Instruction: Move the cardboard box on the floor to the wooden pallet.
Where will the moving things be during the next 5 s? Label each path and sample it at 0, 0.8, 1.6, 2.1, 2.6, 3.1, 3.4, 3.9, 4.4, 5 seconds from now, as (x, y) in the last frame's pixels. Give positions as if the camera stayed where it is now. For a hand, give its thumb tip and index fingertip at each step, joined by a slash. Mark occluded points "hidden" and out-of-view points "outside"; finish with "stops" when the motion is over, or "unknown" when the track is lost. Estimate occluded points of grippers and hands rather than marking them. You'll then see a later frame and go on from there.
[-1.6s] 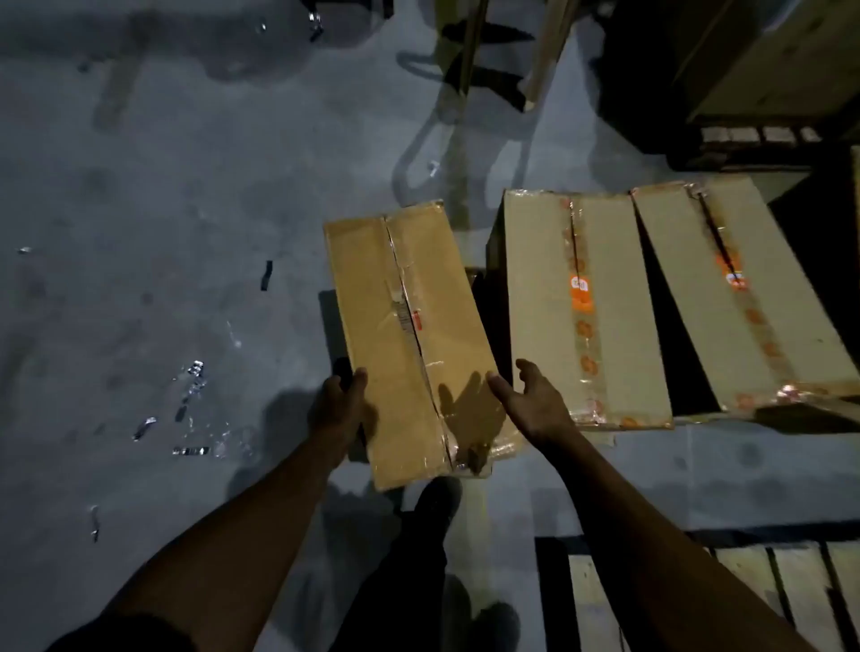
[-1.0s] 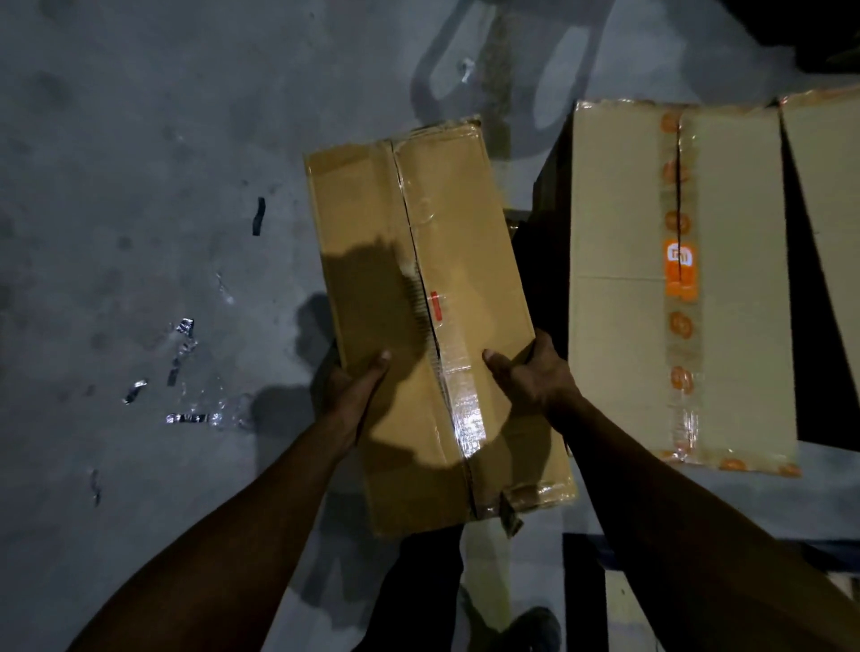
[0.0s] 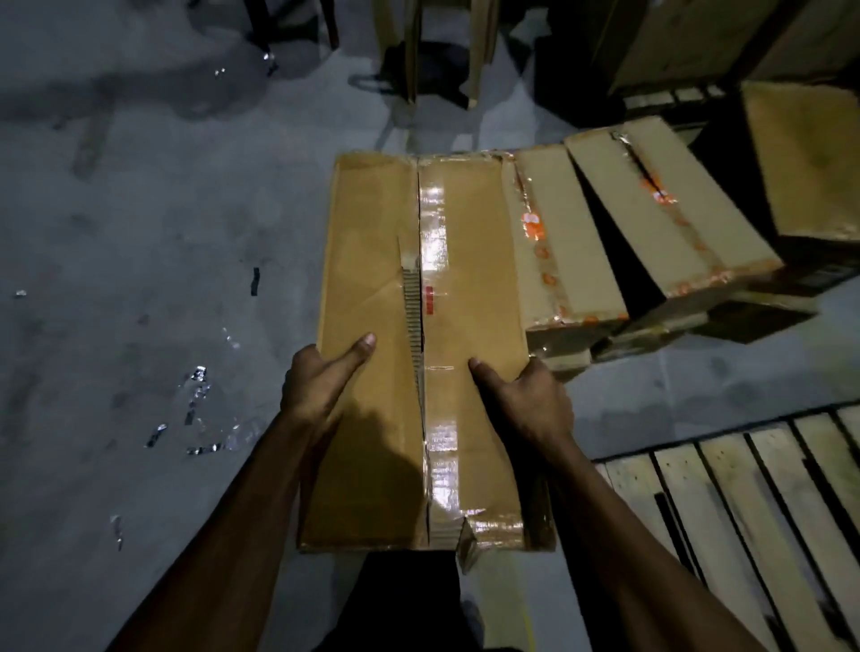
brown cardboard box with torn seam and red mark: (423, 350) outside outside outside outside outside outside outside outside outside
left hand: (378, 335)/(355, 344) outside unknown
right hand: (474, 353)/(510, 365) outside unknown

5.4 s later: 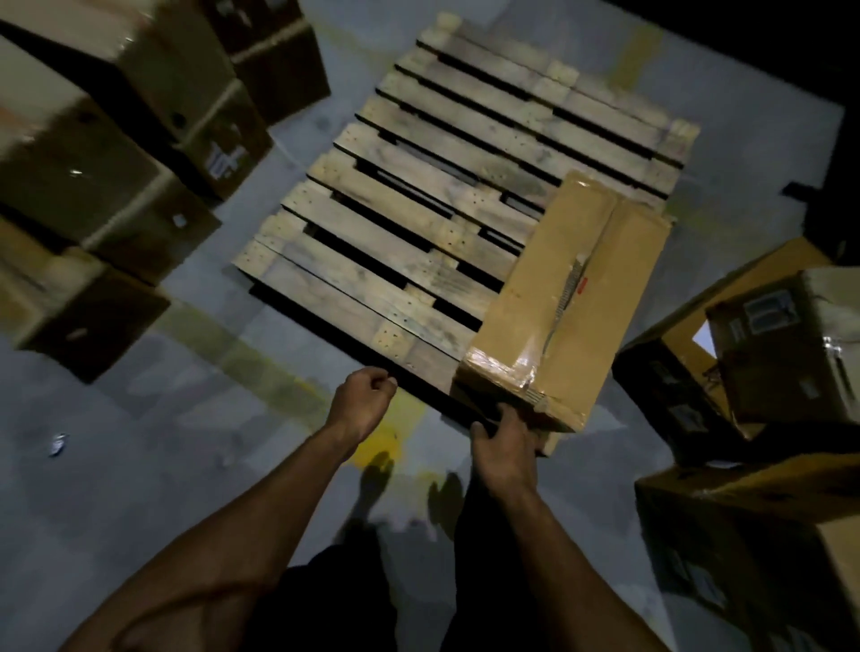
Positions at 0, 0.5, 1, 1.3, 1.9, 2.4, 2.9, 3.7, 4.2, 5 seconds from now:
tan cardboard box with orange logo tape: (67, 155) (67, 155) (67, 155) (67, 155) (67, 155) outside (38, 145) outside outside (129, 110)
left hand: (393, 382)/(385, 377) (97, 399)/(89, 381) outside outside outside outside outside outside outside outside
right hand: (479, 423)/(501, 406) (185, 392)/(249, 348) (22, 185)/(93, 175) outside outside outside/(17, 38) (4, 76)/(50, 76) outside outside (8, 22)/(117, 74)

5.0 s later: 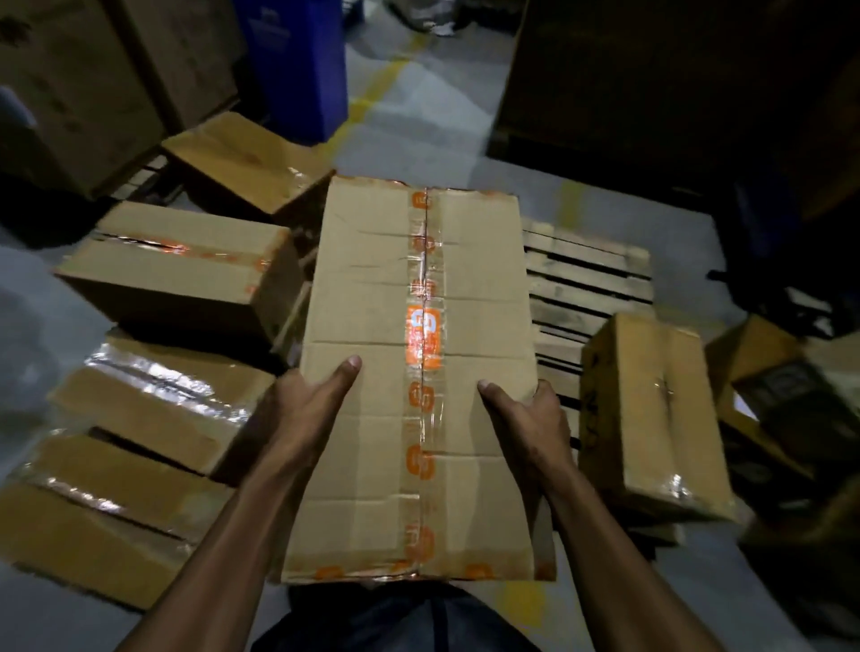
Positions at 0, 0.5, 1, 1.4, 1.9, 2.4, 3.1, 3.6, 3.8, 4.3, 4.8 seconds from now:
tan cardboard box with orange logo tape: (422, 379) (537, 381) (552, 375) (547, 385) (547, 387) (540, 390) (542, 385) (540, 383) (540, 384) (546, 384) (549, 383)
left hand: (355, 346)/(323, 375) (527, 328)/(481, 349) (544, 322)/(516, 338) (545, 350)/(518, 364) (543, 367)/(524, 375) (530, 385)/(510, 376) (535, 379)/(510, 375) (530, 381)/(504, 373) (531, 381)/(509, 372) (534, 382)/(511, 373) (540, 383)/(520, 371)
right hand: (484, 379)/(512, 382) (629, 385)/(648, 395) (623, 366)/(640, 380) (611, 379)/(623, 395) (606, 393)/(621, 401) (586, 420)/(613, 405) (579, 425)/(606, 407) (583, 427)/(617, 416) (582, 428)/(616, 418) (584, 442)/(602, 426) (582, 469)/(603, 422)

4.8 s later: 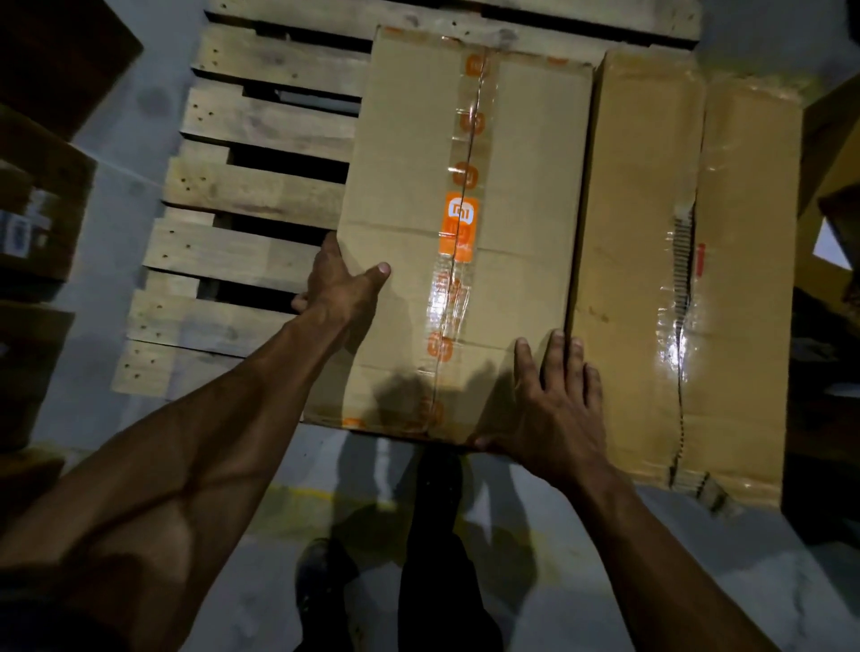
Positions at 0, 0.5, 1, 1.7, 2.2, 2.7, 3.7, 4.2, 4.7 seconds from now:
tan cardboard box with orange logo tape: (457, 242) (457, 243) (468, 257) stops
brown cardboard box with pale worn seam: (30, 376) (30, 376) (30, 376) (30, 376) (30, 376) (30, 376) (30, 376) (30, 376) (10, 304)
left hand: (387, 261)/(356, 235) (389, 279)/(335, 231) (322, 451)/(301, 406) outside outside outside outside outside outside
right hand: (468, 439)/(527, 334) (481, 448)/(525, 335) (430, 454)/(465, 409) outside outside outside outside outside outside

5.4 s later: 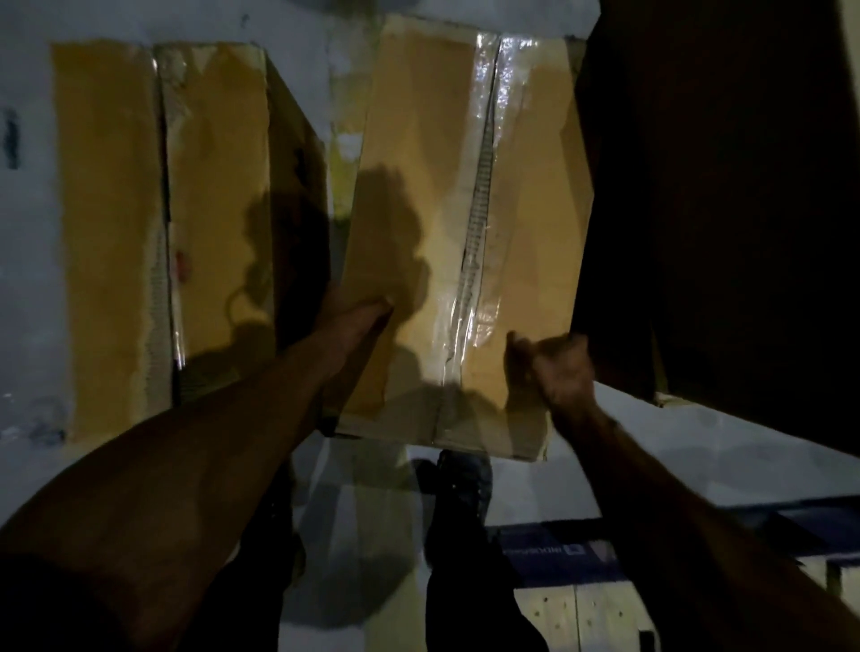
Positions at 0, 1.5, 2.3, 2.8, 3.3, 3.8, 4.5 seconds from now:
brown cardboard box with pale worn seam: (466, 242) outside hidden hidden hidden outside outside
left hand: (391, 302)/(374, 288) outside/(29, 651) unknown
right hand: (510, 340)/(542, 332) outside unknown

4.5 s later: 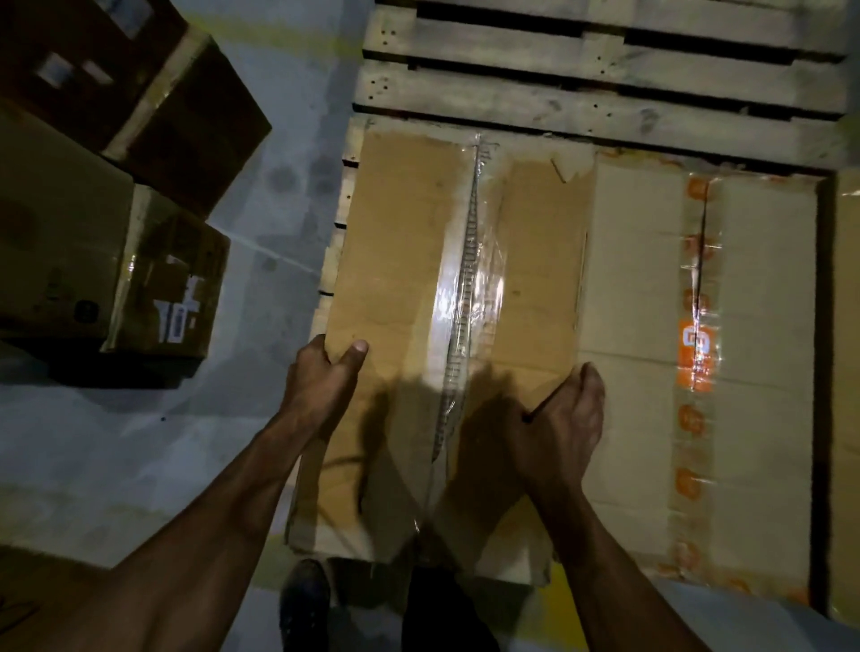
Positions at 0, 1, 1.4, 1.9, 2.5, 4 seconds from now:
brown cardboard box with pale worn seam: (450, 343) (448, 350) (449, 349) (450, 348) (439, 360) (439, 360)
left hand: (358, 340)/(350, 343) (352, 503)/(328, 433) (355, 552)/(323, 450) (357, 547)/(325, 452) outside/(198, 631) outside
right hand: (508, 393)/(579, 368) (470, 573)/(548, 501) (505, 577)/(543, 509) (511, 581)/(538, 519) outside outside

